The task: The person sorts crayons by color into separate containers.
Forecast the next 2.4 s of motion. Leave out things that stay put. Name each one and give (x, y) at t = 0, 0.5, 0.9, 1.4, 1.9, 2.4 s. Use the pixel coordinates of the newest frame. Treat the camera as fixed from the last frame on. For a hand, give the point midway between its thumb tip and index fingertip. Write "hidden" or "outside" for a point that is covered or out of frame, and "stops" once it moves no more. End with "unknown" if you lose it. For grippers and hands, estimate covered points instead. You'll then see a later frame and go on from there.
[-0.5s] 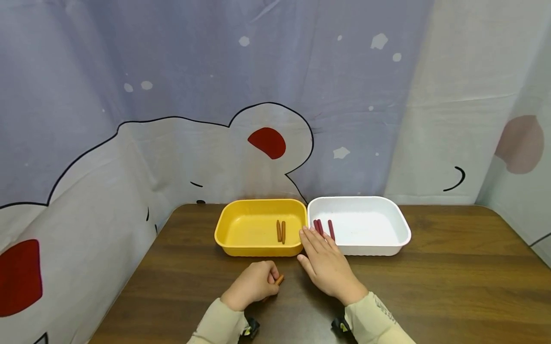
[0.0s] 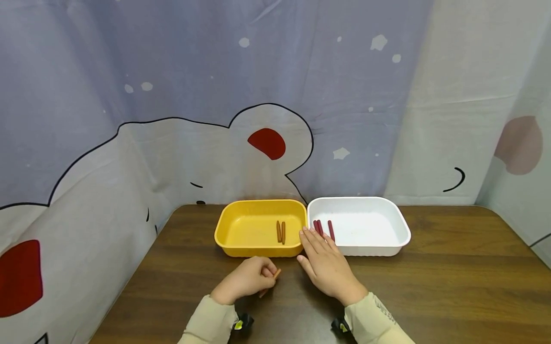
orange-brown crayon: (270, 283) (267, 267) (262, 251) (262, 231) (263, 230) (268, 233)
left hand: (274, 279) (271, 257) (264, 241) (262, 222) (264, 222) (259, 226)

